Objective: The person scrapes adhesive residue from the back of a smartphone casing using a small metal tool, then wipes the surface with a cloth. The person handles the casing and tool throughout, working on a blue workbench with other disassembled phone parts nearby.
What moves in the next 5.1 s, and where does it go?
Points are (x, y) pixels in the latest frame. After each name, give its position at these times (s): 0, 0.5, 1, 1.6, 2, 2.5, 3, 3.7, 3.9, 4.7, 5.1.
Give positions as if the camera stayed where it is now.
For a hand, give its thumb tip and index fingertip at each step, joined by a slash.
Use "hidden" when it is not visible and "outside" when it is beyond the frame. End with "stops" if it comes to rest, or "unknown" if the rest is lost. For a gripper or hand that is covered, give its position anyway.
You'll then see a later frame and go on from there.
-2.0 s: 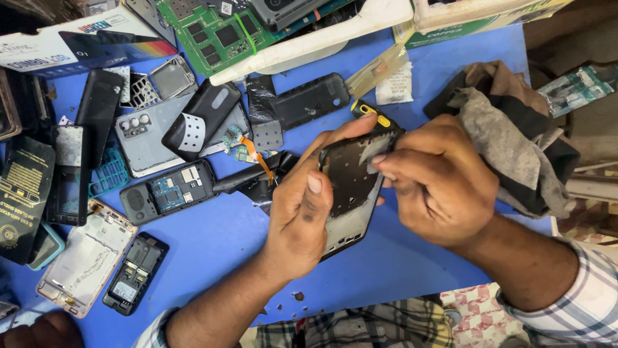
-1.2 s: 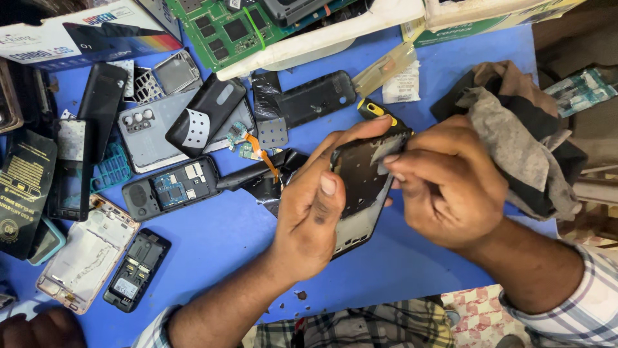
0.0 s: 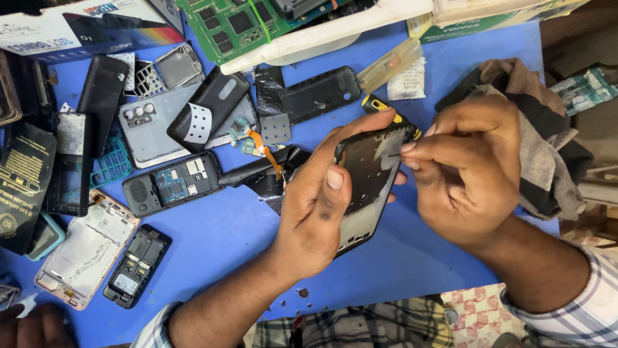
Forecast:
smartphone casing with black rim and silver plate: (367, 188) (372, 189) (368, 192) (369, 192) (372, 193) (375, 193) (374, 191) (378, 195) (374, 193) (380, 195) (373, 191)
left hand: (334, 172)/(381, 127) (345, 171)/(386, 130) (344, 166)/(388, 124) (340, 169)/(387, 125) (344, 173)/(388, 133) (353, 179)/(390, 135) (352, 182)/(389, 136) (348, 195)/(395, 139) (346, 193)/(390, 132) (354, 194)/(398, 134) (351, 188)/(393, 129)
right hand: (398, 154)/(415, 145) (404, 140)/(403, 148) (411, 146)/(396, 156) (406, 148)/(400, 157) (402, 148)/(403, 155) (405, 149)/(404, 156) (406, 154)/(403, 163) (414, 157)/(413, 170) (407, 161)/(398, 177) (413, 160)/(404, 171) (409, 158)/(399, 169)

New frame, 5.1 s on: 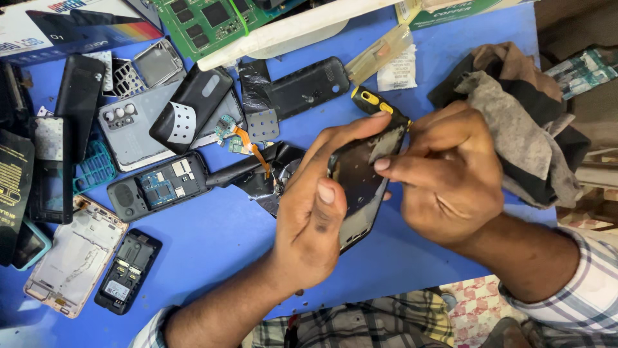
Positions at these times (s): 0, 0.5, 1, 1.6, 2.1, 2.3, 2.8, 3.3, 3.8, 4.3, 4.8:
smartphone casing with black rim and silver plate: (358, 189) (352, 187) (349, 190) (346, 189) (347, 194) (348, 195) (363, 198) (373, 211) (374, 226) (362, 230) (364, 234)
small thin metal scraping tool: hidden hidden hidden hidden hidden hidden hidden hidden (397, 128) (370, 126) (377, 132)
left hand: (331, 188)/(379, 122) (324, 191)/(370, 122) (315, 180)/(361, 127) (314, 176)/(363, 124) (313, 170)/(363, 124) (306, 169)/(362, 121) (330, 154)/(375, 119) (373, 156)/(394, 145) (377, 172)/(379, 154) (379, 184)/(377, 166) (384, 172)/(357, 159)
right hand: (399, 151)/(388, 162) (390, 146)/(383, 156) (386, 141)/(382, 149) (391, 142)/(380, 150) (384, 149)/(375, 156) (391, 144)/(386, 154) (439, 119)/(420, 119) (434, 104)/(430, 105) (416, 117)/(419, 111) (390, 117)/(392, 113) (394, 122)/(395, 117)

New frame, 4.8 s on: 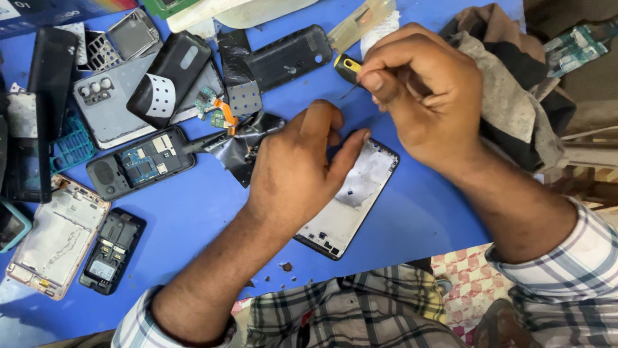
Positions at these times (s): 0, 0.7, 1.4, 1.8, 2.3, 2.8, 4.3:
small thin metal scraping tool: (351, 89) (351, 97) (340, 108) (357, 112) (363, 111) (358, 106) (359, 106)
left hand: (362, 135)/(335, 123) (337, 112)/(337, 111) (337, 114)/(351, 118) (347, 121)/(366, 126) (352, 125)/(369, 130) (346, 121)/(357, 110) (343, 122)/(354, 128)
right hand: (365, 76)/(368, 74) (384, 63)/(382, 80) (347, 109)/(352, 99) (361, 94)/(365, 106) (387, 75)/(374, 100) (375, 80)/(371, 94) (361, 107)/(360, 105)

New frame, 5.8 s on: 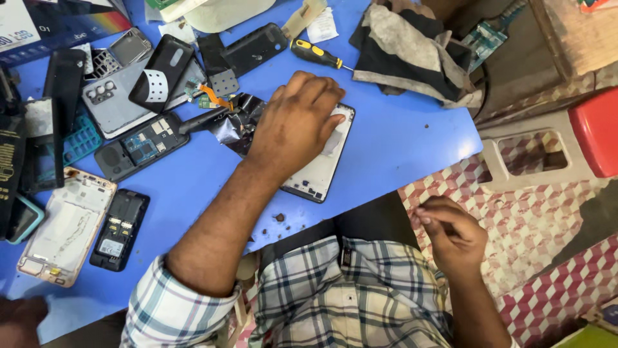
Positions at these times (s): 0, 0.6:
left hand: (342, 121)/(340, 94) (351, 133)/(341, 102)
right hand: (425, 217)/(424, 209) (515, 110)/(527, 92)

